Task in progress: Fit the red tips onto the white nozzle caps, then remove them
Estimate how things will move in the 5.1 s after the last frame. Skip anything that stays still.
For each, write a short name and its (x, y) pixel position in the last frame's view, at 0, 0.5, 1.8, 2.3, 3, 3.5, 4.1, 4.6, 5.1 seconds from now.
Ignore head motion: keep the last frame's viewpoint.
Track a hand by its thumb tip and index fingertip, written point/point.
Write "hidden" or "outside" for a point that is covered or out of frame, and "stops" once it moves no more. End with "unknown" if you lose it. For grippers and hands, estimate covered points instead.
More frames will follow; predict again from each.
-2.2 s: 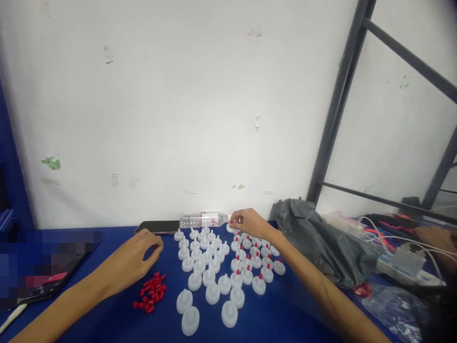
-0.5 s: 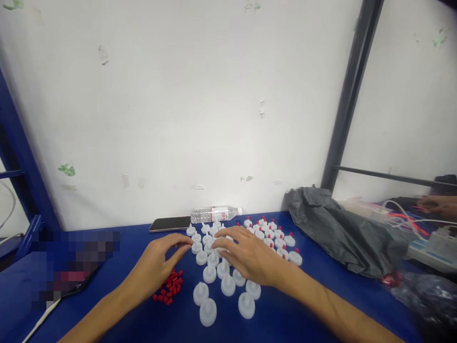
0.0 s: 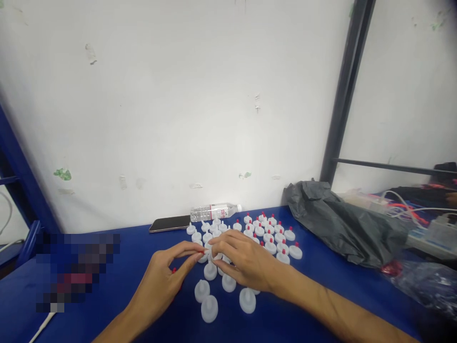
white nozzle cap: (213, 252) (211, 254) (235, 217) hidden hidden hidden (236, 228) stops
white nozzle cap: hidden hidden (237, 227) (237, 227) (234, 228) (232, 228) (213, 252) (212, 254) (210, 254)
small red tip: (202, 252) (201, 252) (235, 211) hidden hidden hidden (237, 221) stops
small red tip: hidden hidden hidden hidden hidden (188, 256) (200, 248) (203, 252) (202, 256)
left hand: (200, 254)/(204, 253) (200, 255)/(205, 252) (182, 242)/(185, 242) (182, 249)/(184, 255) (186, 265)/(181, 269) (188, 256)/(190, 258) (200, 249)/(202, 249) (203, 254)/(206, 254) (200, 260)/(206, 261)
right hand: (217, 265)/(212, 260) (216, 264)/(215, 264) (241, 222)/(232, 218) (238, 230)/(244, 238) (233, 238)/(226, 233) (232, 237)/(226, 227) (217, 267)/(210, 264) (223, 263)/(208, 263) (219, 265)/(214, 266)

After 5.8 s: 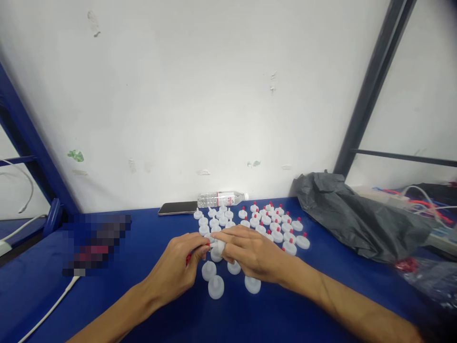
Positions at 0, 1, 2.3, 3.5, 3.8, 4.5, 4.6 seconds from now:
white nozzle cap: (218, 246) (238, 216) (240, 217) hidden hidden hidden hidden
white nozzle cap: hidden (240, 231) (240, 231) (240, 231) (239, 218) (224, 239) (224, 239)
small red tip: (208, 247) (233, 212) (240, 210) hidden hidden hidden hidden
small red tip: hidden hidden hidden (186, 235) (188, 232) (213, 237) (214, 239)
left hand: (206, 246)/(207, 258) (191, 228)/(191, 233) (189, 243)/(184, 250) (185, 239)/(183, 246) (187, 236)/(187, 239) (205, 243)/(217, 235) (209, 247)/(220, 237)
right hand: (236, 251)/(225, 260) (246, 219)/(232, 215) (242, 220)/(237, 221) (242, 229)/(239, 227) (242, 222)/(240, 219) (222, 257)/(230, 238) (221, 259)/(229, 239)

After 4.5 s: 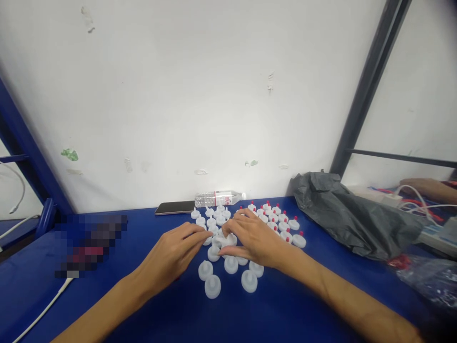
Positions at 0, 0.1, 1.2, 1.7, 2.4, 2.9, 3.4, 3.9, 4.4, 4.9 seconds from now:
white nozzle cap: (221, 238) (220, 239) (219, 242) (220, 245) (243, 214) (238, 228) (239, 232) hidden hidden hidden
small red tip: (209, 236) (210, 239) (211, 246) (210, 250) (238, 212) (240, 221) hidden hidden hidden hidden
left hand: (202, 242)/(214, 235) (206, 247)/(217, 237) (199, 246)/(217, 243) (194, 246)/(215, 247) (190, 243)/(192, 248) (190, 250)/(190, 257) (190, 254)/(187, 259) (190, 250)/(189, 257) (189, 252)/(187, 259) (200, 238)/(206, 238)
right hand: (218, 256)/(226, 237) (218, 259)/(226, 239) (220, 253)/(224, 251) (218, 260)/(226, 257) (239, 216)/(238, 212) (237, 224)/(238, 223) (235, 224)/(235, 220) (234, 239)/(229, 236) (233, 239)/(232, 237) (228, 239)/(222, 231)

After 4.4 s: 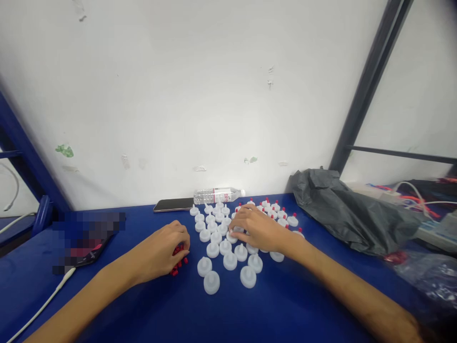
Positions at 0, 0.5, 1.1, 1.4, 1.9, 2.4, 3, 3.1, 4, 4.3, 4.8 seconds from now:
white nozzle cap: (232, 235) (225, 229) (221, 240) (221, 239) (220, 238) (218, 240) (218, 243) (217, 244) (236, 227) (232, 233) (233, 237)
small red tip: hidden (200, 232) (212, 238) (213, 238) (212, 238) (209, 243) (208, 246) (212, 242) (232, 220) (233, 223) (234, 230)
left hand: (188, 249)/(185, 256) (199, 235)/(204, 235) (209, 238)/(213, 240) (210, 238)/(214, 240) (209, 240)/(213, 244) (208, 244)/(212, 252) (207, 244)/(209, 255) (207, 245)/(208, 257) (187, 258)/(187, 259) (186, 259)/(183, 263) (189, 242)/(189, 245)
right hand: (231, 236)/(231, 234) (227, 236)/(221, 228) (217, 255)/(218, 233) (216, 252)/(217, 234) (217, 249)/(215, 233) (215, 260)/(216, 244) (213, 258)/(213, 250) (214, 259)/(213, 251) (230, 225)/(232, 223) (230, 230)/(234, 228) (236, 224)/(238, 228)

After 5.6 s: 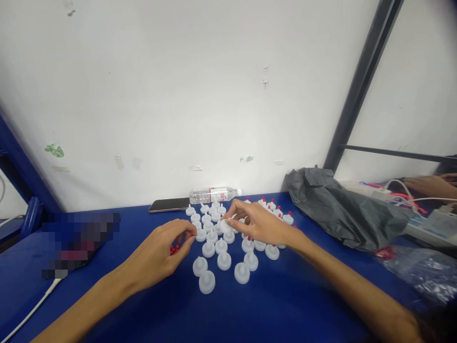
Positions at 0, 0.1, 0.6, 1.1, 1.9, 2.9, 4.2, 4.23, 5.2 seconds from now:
white nozzle cap: (228, 225) (226, 224) (217, 238) (217, 241) (210, 258) (226, 235) (234, 248) stops
white nozzle cap: (251, 261) (251, 261) (251, 261) (251, 261) (251, 261) (251, 261) (251, 261) (251, 261) (232, 233)
small red tip: (194, 235) (195, 235) (207, 241) (209, 244) (208, 272) (219, 235) (235, 240) stops
left hand: (193, 238)/(195, 239) (194, 239)/(197, 239) (205, 245)/(207, 243) (207, 248)/(209, 246) (209, 277)/(221, 248) (196, 245)/(207, 231) (179, 258)/(175, 264) (179, 259)/(176, 264) (180, 253)/(179, 260)
right hand: (230, 224)/(227, 221) (226, 228)/(222, 224) (215, 244)/(214, 241) (216, 243)/(214, 240) (219, 259)/(210, 266) (221, 240)/(219, 234) (235, 236)/(239, 238) (236, 235)/(240, 238) (230, 236)/(231, 232)

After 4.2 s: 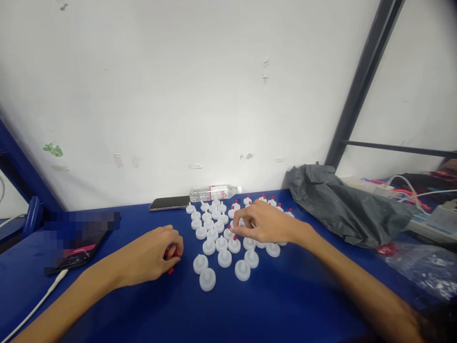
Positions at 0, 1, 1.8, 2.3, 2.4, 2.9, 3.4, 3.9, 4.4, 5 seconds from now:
white nozzle cap: (251, 258) (232, 231) (227, 227) (221, 233) (221, 233) (223, 235) (215, 241) (210, 246) (212, 249) (221, 226)
small red tip: hidden (177, 253) (200, 231) (212, 239) (212, 239) (211, 244) (210, 249) (214, 258) (212, 264) (219, 235)
left hand: (179, 257)/(176, 262) (180, 251)/(179, 258) (197, 235)/(203, 232) (206, 247)/(214, 243) (206, 247)/(214, 242) (203, 246)/(214, 240) (206, 249)/(212, 245) (204, 259)/(209, 241) (208, 266)/(214, 236) (196, 248)/(207, 230)
right hand: (236, 233)/(240, 235) (230, 234)/(231, 229) (221, 236)/(224, 225) (219, 244)/(217, 227) (218, 245)/(217, 227) (219, 249)/(214, 234) (215, 257)/(206, 239) (205, 287)/(195, 243) (207, 291)/(194, 246) (220, 235)/(213, 235)

